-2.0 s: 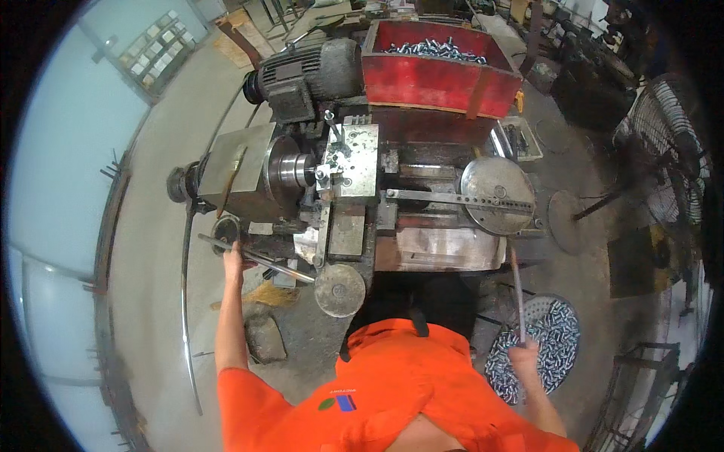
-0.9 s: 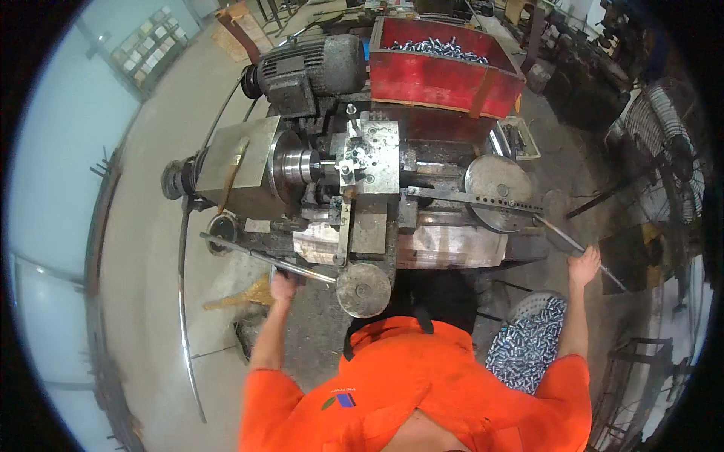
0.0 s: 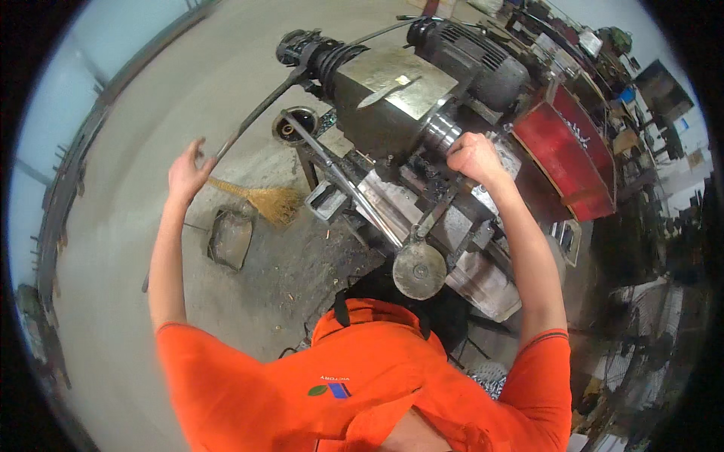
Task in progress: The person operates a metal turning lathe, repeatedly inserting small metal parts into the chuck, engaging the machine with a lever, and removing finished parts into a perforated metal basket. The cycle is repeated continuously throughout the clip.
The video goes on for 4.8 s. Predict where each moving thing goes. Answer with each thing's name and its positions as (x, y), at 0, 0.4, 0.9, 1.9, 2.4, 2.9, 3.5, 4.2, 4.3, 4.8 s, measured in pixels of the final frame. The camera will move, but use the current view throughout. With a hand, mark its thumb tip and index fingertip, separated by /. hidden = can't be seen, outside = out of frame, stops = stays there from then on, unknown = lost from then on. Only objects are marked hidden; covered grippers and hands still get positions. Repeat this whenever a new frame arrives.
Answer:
long curved steel chuck lever: (212, 164) (205, 149) (245, 181) (282, 138) (282, 138) (282, 138) (282, 138) (282, 138) (282, 138) (235, 177)
small shiny metal part: hidden hidden hidden hidden hidden (498, 353) (451, 241) (445, 145) (441, 144) (453, 155)
left hand: (212, 160)/(205, 145) (201, 169)/(188, 172) (241, 217)/(225, 210) (236, 149)/(236, 149) (224, 146)/(227, 147) (261, 155)/(255, 137) (481, 256)/(457, 256) (248, 167)/(251, 153) (223, 197)/(221, 183) (216, 209)/(209, 208)
right hand: (458, 160)/(454, 153) (451, 159)/(450, 155) (468, 159)/(472, 155) (496, 389)/(497, 386) (490, 367)/(493, 369) (502, 363)/(506, 353) (468, 290)/(470, 264) (460, 168)/(456, 157) (455, 162)/(450, 153) (454, 164)/(450, 156)

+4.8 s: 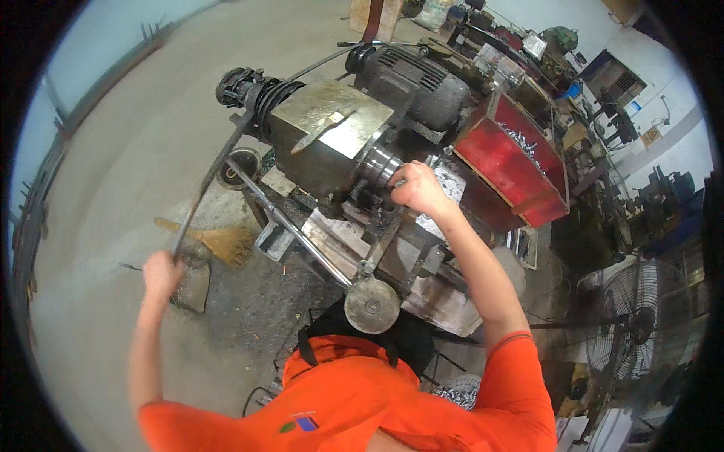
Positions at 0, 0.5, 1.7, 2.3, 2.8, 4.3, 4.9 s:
long curved steel chuck lever: (184, 226) (160, 177) (168, 198) stops
steel carriage feed lever: (535, 357) (535, 357) (485, 377) (461, 370) (527, 358) (530, 363) hidden
left hand: (170, 258)/(164, 258) (152, 199)/(148, 188) (255, 185)/(253, 190) (253, 183)/(251, 189) (263, 186)/(261, 193) (271, 248)/(261, 242) (157, 205)/(151, 202)
right hand: (398, 193)/(393, 185) (408, 203)/(403, 187) (479, 398)/(485, 395) (441, 400)/(444, 388) (524, 365)/(535, 355) (518, 360)/(534, 348) (406, 188)/(399, 181)

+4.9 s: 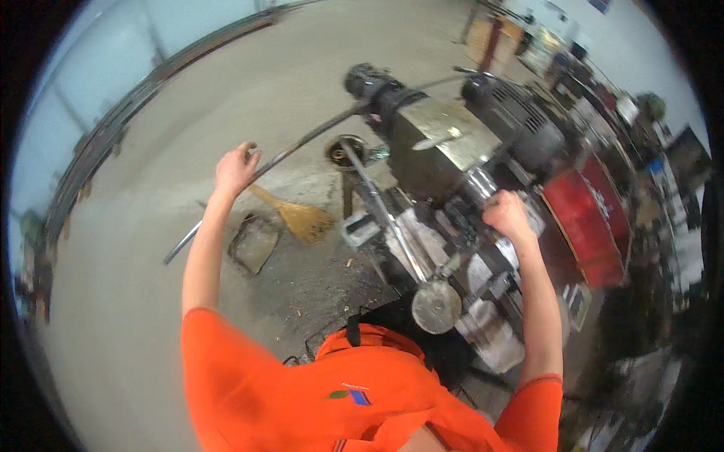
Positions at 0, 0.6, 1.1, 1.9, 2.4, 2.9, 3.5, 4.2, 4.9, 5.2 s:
long curved steel chuck lever: (258, 173) (287, 199) (336, 172) (336, 172) (336, 172) (336, 172) (336, 172) (336, 172) (272, 170) (261, 148)
small shiny metal part: (491, 201) (507, 201) hidden hidden hidden hidden hidden hidden hidden hidden
small shiny metal part: hidden hidden hidden hidden hidden (506, 360) (485, 309) (487, 200) stops
left hand: (261, 159)/(255, 155) (286, 226)/(272, 218) (401, 232)/(402, 219) (403, 225)/(400, 222) (401, 221)/(400, 218) (471, 265)/(466, 264) (488, 303)/(475, 308) (294, 181)/(300, 164) (243, 196)/(240, 195) (232, 163)/(235, 159)
right hand: (492, 213)/(488, 205) (505, 216)/(508, 213) (556, 263)/(570, 235) (474, 433)/(476, 433) (472, 423)/(475, 423) (491, 382)/(501, 366) (476, 333)/(480, 315) (486, 219)/(488, 212) stops

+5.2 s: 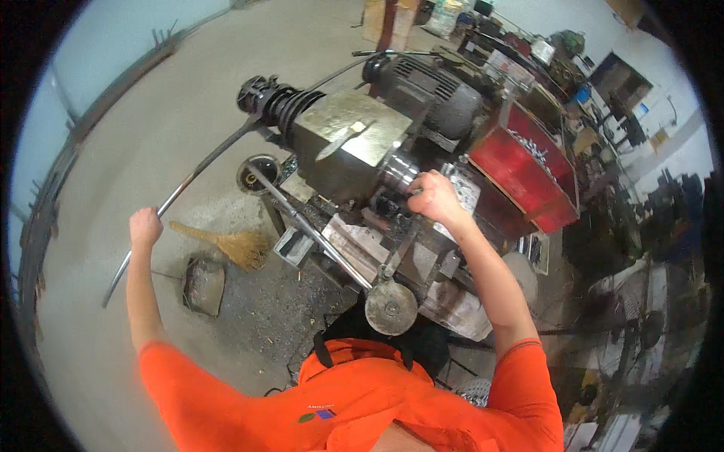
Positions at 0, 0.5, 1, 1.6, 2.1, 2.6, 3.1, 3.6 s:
long curved steel chuck lever: (175, 194) (200, 196) stops
steel carriage feed lever: (542, 368) (542, 368) (532, 369) (479, 374) (505, 376) (545, 364) stops
steel tool-holder carriage block: (458, 199) (458, 199) (430, 199) (436, 197) (438, 199) (449, 202) stops
left hand: (155, 217)/(156, 211) (277, 247)/(275, 238) (262, 205)/(256, 203) (273, 188)/(272, 190) (272, 192)/(269, 202) (266, 217)/(257, 215) (288, 249)/(275, 243) (256, 232)/(253, 222)
right hand: (418, 201)/(415, 192) (510, 296)/(513, 281) (528, 380)/(533, 377) (454, 403)/(453, 392) (497, 396)/(508, 387) (508, 371)/(532, 361) (469, 367)/(476, 356) (459, 239)/(460, 218)

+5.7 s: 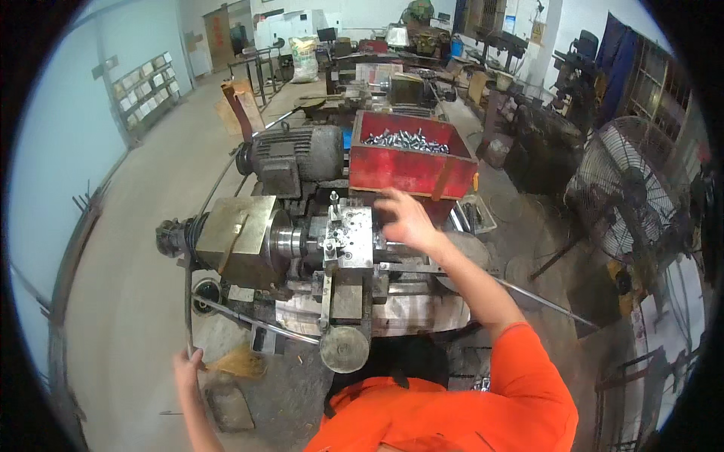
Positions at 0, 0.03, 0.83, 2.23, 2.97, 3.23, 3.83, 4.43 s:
long curved steel chuck lever: (189, 333) (190, 333) (167, 304) (167, 304) (194, 379) (195, 370) (152, 336) (164, 332)
small shiny metal part: hidden hidden hidden (359, 308) (315, 238) (316, 240) (321, 240) (313, 243)
left hand: (198, 350)/(197, 352) (198, 350)/(197, 352) (175, 341)/(175, 339) (357, 310)/(352, 321) (196, 394)/(188, 387) (204, 393)/(196, 394) (149, 357)/(145, 350) (248, 343)/(243, 335)
right hand: (388, 224)/(377, 198) (396, 235)/(386, 211) (507, 377)/(510, 375) (373, 335)/(358, 323) (320, 252)/(315, 249) (319, 253)/(318, 250) (323, 256)/(319, 249) (488, 286)/(485, 269)

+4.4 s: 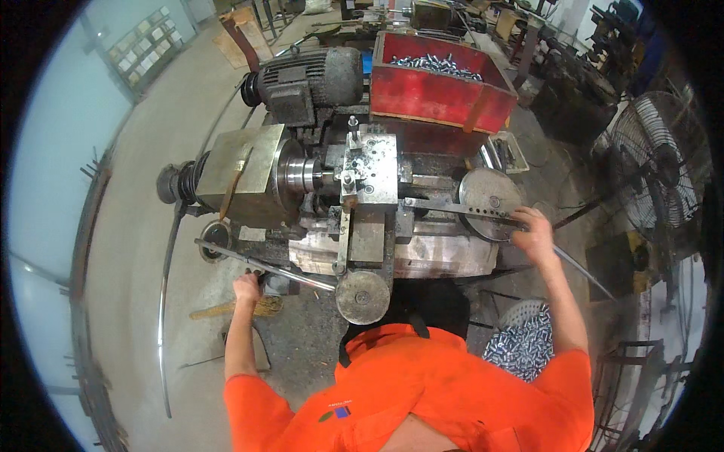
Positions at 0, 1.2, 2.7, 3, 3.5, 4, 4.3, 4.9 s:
long curved steel chuck lever: (165, 280) (165, 280) (165, 280) (165, 280) (167, 300) (201, 312) (197, 283) (196, 271)
steel carriage feed lever: (575, 263) (507, 308) (574, 259) stops
small shiny metal part: (327, 176) (327, 176) (327, 176) (327, 176) (323, 173) (322, 173) (375, 66) hidden
left hand: (262, 285)/(256, 277) (232, 245)/(238, 248) (278, 287)/(266, 281) (240, 290)/(233, 285) (172, 318)/(166, 328) (217, 330)/(210, 339) (217, 320)/(203, 322) (294, 249)/(289, 250)
right hand: (518, 234)/(517, 215) (498, 343)/(496, 335) (500, 261)/(501, 242) (385, 192)/(373, 174) (328, 190)/(329, 181) (330, 189)/(330, 180) (380, 118)/(368, 91) (531, 276)/(532, 263)

